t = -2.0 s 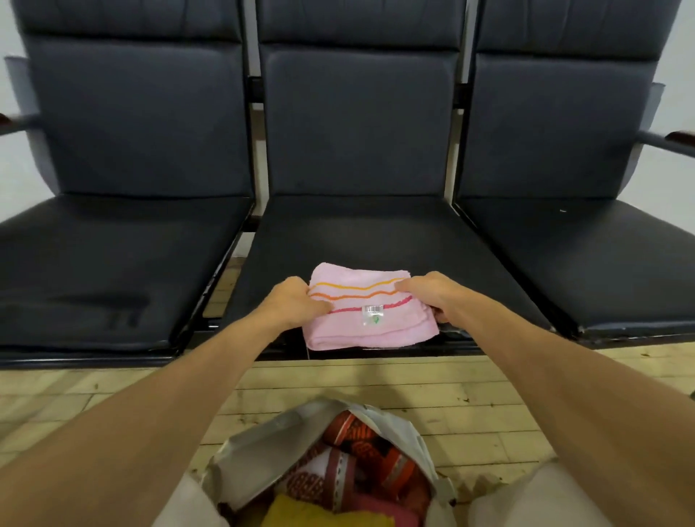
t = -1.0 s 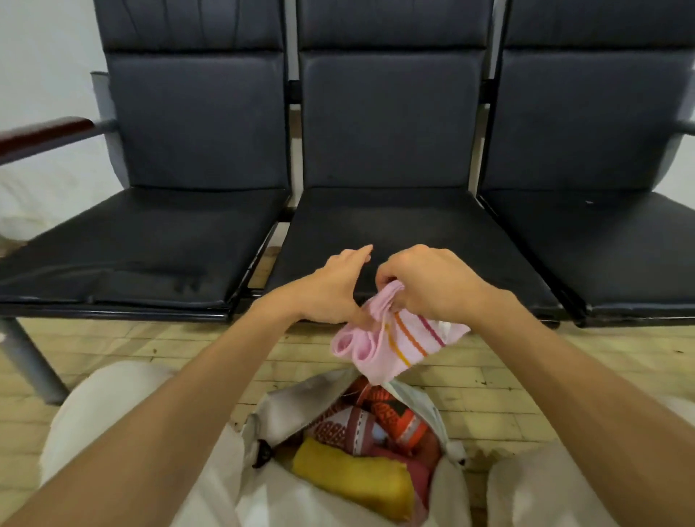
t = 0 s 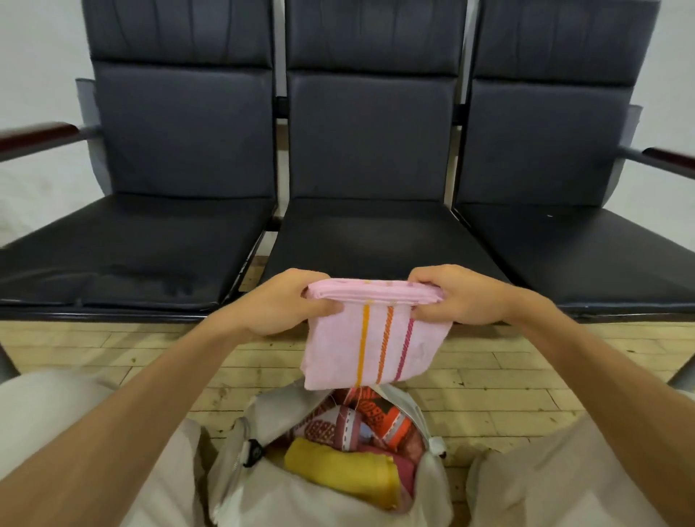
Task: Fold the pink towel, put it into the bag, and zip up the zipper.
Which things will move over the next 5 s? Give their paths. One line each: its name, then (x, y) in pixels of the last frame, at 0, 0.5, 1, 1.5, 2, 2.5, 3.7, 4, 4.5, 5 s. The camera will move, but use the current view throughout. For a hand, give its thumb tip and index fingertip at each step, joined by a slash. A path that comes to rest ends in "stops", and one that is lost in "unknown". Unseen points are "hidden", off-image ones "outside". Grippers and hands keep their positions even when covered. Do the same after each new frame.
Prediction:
pink striped towel: (371, 329) (392, 302) (398, 300) (393, 311) (372, 305) (392, 317) (387, 297) (386, 336) (370, 354) (391, 328)
left hand: (342, 304)/(347, 303) (336, 240)/(350, 223) (344, 263)/(361, 246) (343, 256)/(362, 275) (339, 276)/(337, 246) (363, 296)/(365, 289) (326, 257)/(360, 263) (371, 307)/(378, 323) (369, 356)/(382, 339) (378, 344)/(382, 315)
right hand: (408, 312)/(405, 302) (426, 254)/(412, 242) (429, 258)/(420, 251) (431, 238)/(428, 276) (415, 287)/(399, 283) (429, 311)/(415, 301) (421, 278)/(403, 262) (409, 291)/(395, 273) (395, 327)/(379, 294) (407, 300)/(392, 275)

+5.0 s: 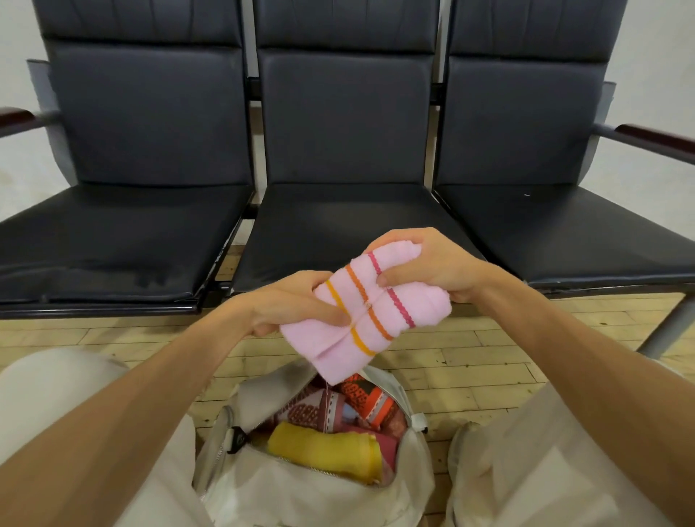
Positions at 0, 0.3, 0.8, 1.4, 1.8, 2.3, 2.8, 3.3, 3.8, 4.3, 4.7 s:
pink striped towel: (365, 310) (369, 282) (365, 264) (354, 278) (351, 313) (351, 333) (362, 345) (362, 400) (331, 425) (321, 424) (312, 426)
off-white zippered bag: (317, 451) (317, 451) (317, 451) (317, 451) (317, 451) (317, 451) (317, 451) (322, 427) (314, 413) (306, 412) (300, 405)
left hand: (351, 326)/(357, 298) (335, 295)/(337, 265) (334, 263)/(331, 234) (292, 221)/(315, 268) (354, 307)/(372, 318) (354, 361)/(351, 338) (335, 371)/(339, 339) (298, 396)/(303, 364) (295, 362)/(299, 362) (301, 368)/(299, 378) (300, 366)/(294, 377)
right hand: (379, 281)/(365, 257) (389, 260)/(380, 236) (412, 258)/(396, 243) (396, 285)/(377, 260) (391, 286)/(371, 261) (361, 352)/(357, 325) (379, 360)/(362, 335) (381, 425)/(371, 400) (351, 439)/(342, 421) (311, 483)/(314, 412) (308, 456)/(298, 416)

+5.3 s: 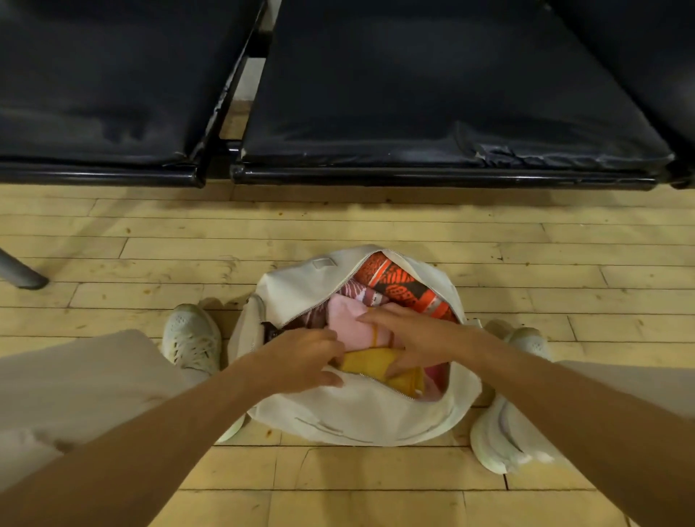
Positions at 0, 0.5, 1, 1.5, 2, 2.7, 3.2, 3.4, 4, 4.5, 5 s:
pink striped towel: (364, 328) (354, 333) (348, 339) (359, 334) (359, 334) (359, 334) (359, 334) (359, 334) hidden hidden hidden
off-white zippered bag: (354, 350) (352, 350) (338, 361) (329, 355) (324, 355) (310, 373) (341, 362) (355, 362) (374, 350) stops
left hand: (344, 379)/(343, 360) (331, 371)/(333, 360) (236, 293)/(247, 287) (271, 331)/(277, 326) (250, 330)/(248, 317) (251, 313)/(259, 323) (251, 297)/(261, 299) (309, 316)/(327, 286) (351, 312)/(348, 304) (318, 314)/(318, 315) (310, 314)/(313, 307)
right hand: (384, 375)/(359, 312) (365, 352)/(352, 336) (346, 326)/(335, 326) (291, 325)/(284, 325) (254, 329)/(267, 324) (295, 314)/(297, 318) (386, 315)/(394, 324) (397, 316)/(398, 330) (404, 310)/(415, 317) (491, 309)/(497, 307) (525, 317)/(537, 321)

